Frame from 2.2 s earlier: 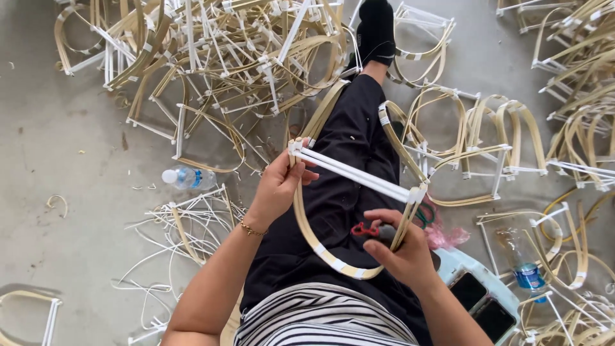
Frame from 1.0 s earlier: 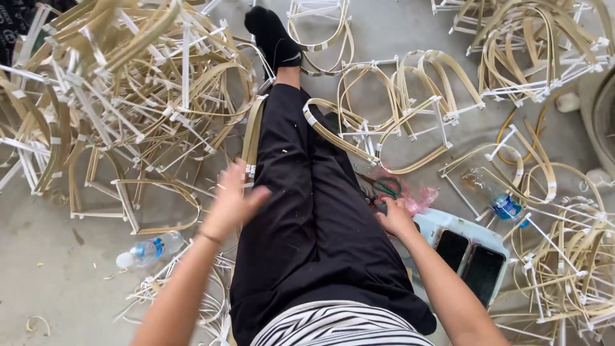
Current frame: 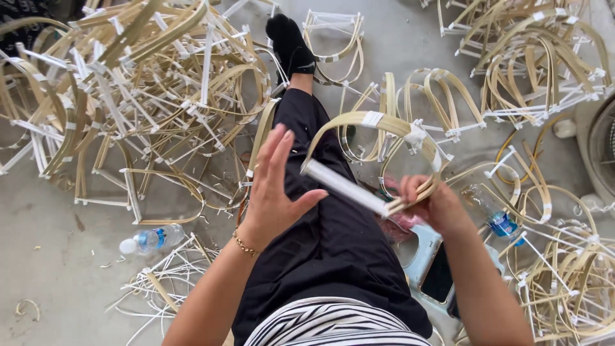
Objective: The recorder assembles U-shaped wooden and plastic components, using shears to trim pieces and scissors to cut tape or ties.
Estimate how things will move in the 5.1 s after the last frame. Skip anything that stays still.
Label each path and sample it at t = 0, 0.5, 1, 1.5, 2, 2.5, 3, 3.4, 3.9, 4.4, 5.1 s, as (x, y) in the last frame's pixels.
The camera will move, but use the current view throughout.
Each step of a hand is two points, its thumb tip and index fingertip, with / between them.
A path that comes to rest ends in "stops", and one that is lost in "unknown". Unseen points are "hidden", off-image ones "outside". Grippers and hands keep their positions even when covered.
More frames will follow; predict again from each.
U-shaped wooden frame with white crossbar: (373, 163) (323, 219) (338, 245) (364, 236) (349, 246) (338, 241) (337, 249) (328, 249) (363, 183) (367, 232) (376, 226)
left hand: (321, 185)/(285, 133) (323, 182)/(311, 137) (332, 187)/(334, 175) (347, 195)/(347, 174) (336, 246)/(334, 226) (324, 250)/(322, 229) (321, 260)/(316, 236) (315, 262)/(309, 240) (291, 189)/(284, 149) (346, 201)/(352, 203) (360, 200)/(343, 212)
right hand: (434, 181)/(410, 200) (359, 196)/(357, 186) (359, 200)/(369, 197) (375, 206)/(374, 176) (342, 248)/(345, 217) (335, 250)/(337, 225) (329, 261)/(327, 228) (326, 261)/(324, 232) (339, 241)/(358, 194) (377, 226)/(366, 206) (371, 226)/(372, 209)

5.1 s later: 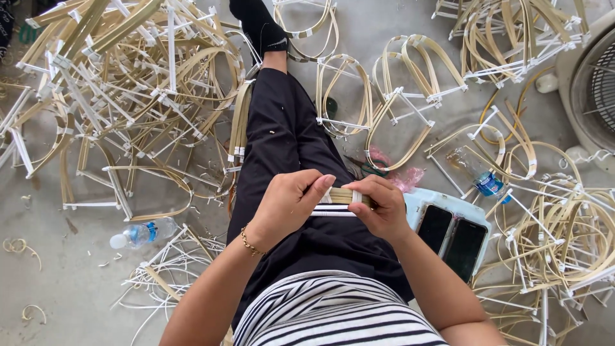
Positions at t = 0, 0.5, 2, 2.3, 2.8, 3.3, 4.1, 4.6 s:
U-shaped wooden frame with white crossbar: (336, 201) (337, 196) (303, 205) (298, 213) (277, 184) (240, 240) (243, 244) (246, 243)
left hand: (330, 178)/(317, 193) (334, 166)/(323, 179) (252, 190)/(232, 165) (242, 182)/(243, 174) (254, 196)/(226, 172) (248, 198)/(259, 176) (279, 199)/(285, 193) (283, 209)/(287, 201)
right hand: (347, 205)/(348, 188) (347, 191)/(349, 173) (363, 173)/(346, 190) (358, 201)/(342, 220) (297, 224)/(285, 212) (284, 197)/(272, 162) (307, 205)/(302, 196) (317, 207)/(319, 200)

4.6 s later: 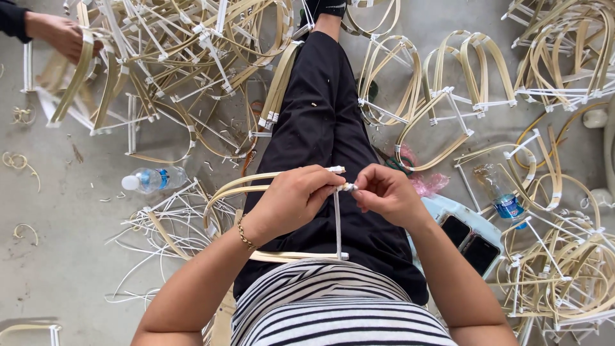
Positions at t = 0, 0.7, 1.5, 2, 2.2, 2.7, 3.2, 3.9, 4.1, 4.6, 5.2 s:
left hand: (334, 190)/(339, 183) (337, 192)/(338, 182) (338, 197)/(338, 188) (344, 203)/(342, 188) (344, 205)/(342, 179) (345, 199)/(338, 185) (344, 198)/(337, 187) (346, 201)/(339, 181) (345, 200)/(340, 189) (349, 209)/(338, 210) (342, 191)/(343, 185)
right hand: (356, 195)/(359, 188) (346, 211)/(353, 206) (360, 219)/(352, 216) (367, 193)/(371, 186) (362, 197)/(372, 183) (360, 190)/(363, 172) (359, 185)/(353, 169) (356, 184)/(351, 162) (356, 188)/(351, 164) (361, 191)/(363, 194) (361, 186)/(353, 182)

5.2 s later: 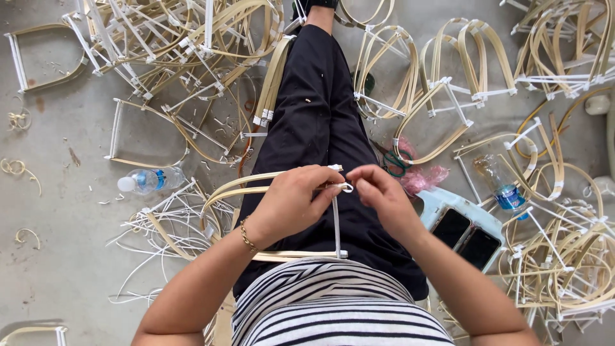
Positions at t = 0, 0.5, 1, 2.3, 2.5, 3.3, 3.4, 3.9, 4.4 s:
U-shaped wooden frame with white crossbar: (279, 214) (276, 213) (271, 217) (279, 212) (289, 200) (307, 194) (307, 190) (303, 210) (287, 221)
green-handled scissors: (391, 158) (391, 158) (391, 158) (391, 158) (391, 158) (392, 164) (392, 166) (400, 173) (395, 181)
left hand: (339, 189)/(340, 183) (342, 188)/(342, 183) (345, 191)/(339, 177) (341, 196)/(335, 182) (324, 186)/(338, 169) (307, 168)/(335, 149) (301, 162)/(327, 141) (321, 177)/(333, 160) (320, 184)/(329, 169)
right hand: (359, 183)/(351, 179) (351, 195)/(353, 192) (352, 176)/(361, 166) (433, 160)/(424, 160) (404, 177)/(407, 168) (391, 174)/(388, 157) (393, 173)/(387, 158) (379, 190)/(384, 162) (378, 189)/(381, 165)

